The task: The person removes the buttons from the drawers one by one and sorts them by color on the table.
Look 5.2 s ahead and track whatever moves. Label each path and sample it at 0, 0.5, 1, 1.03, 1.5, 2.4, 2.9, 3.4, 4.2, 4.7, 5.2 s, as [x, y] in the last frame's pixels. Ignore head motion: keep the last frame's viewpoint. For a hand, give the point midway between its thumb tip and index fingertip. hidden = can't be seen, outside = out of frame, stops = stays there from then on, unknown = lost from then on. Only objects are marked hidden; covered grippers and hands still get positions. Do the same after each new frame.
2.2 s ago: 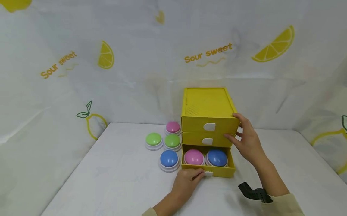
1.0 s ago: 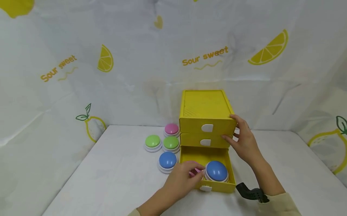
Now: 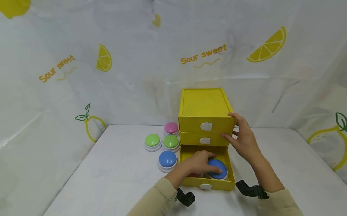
blue push button: [217, 170] [218, 172] [217, 172] [217, 172] [218, 171] [207, 157] [181, 150] [151, 147] [145, 155] [146, 159] [147, 158]
left hand: [224, 165] [225, 168] [225, 170] [225, 170] [229, 171] [217, 154] [189, 147] [157, 143] [149, 149] [149, 153] [149, 152]

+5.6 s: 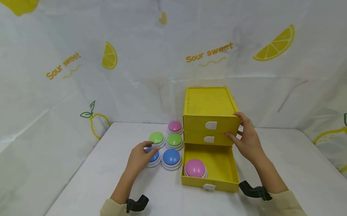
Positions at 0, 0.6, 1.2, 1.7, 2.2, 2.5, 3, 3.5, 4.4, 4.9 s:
pink push button: [195, 169] [195, 169] [196, 169] [200, 170] [200, 169] [203, 166] [201, 160] [187, 150] [156, 119] [156, 121]
left hand: [160, 146] [202, 161] [206, 169] [209, 170] [207, 170] [210, 166] [209, 157] [192, 147] [158, 115] [158, 117]

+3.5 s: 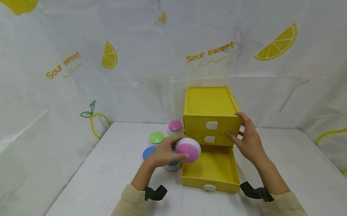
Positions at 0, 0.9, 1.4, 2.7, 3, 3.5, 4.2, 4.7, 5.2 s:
pink push button: [188, 151] [157, 119] [156, 121] [159, 126] stops
left hand: [193, 147] [158, 114] [158, 117] [158, 125] [162, 123] [179, 149] [209, 192] [214, 190] [213, 181]

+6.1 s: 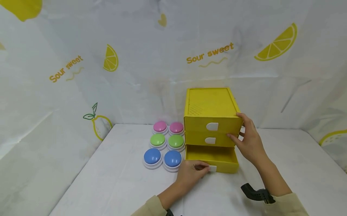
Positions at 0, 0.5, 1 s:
yellow drawer: [211, 158] [210, 153] [210, 151]
left hand: [215, 169] [213, 157] [212, 153]

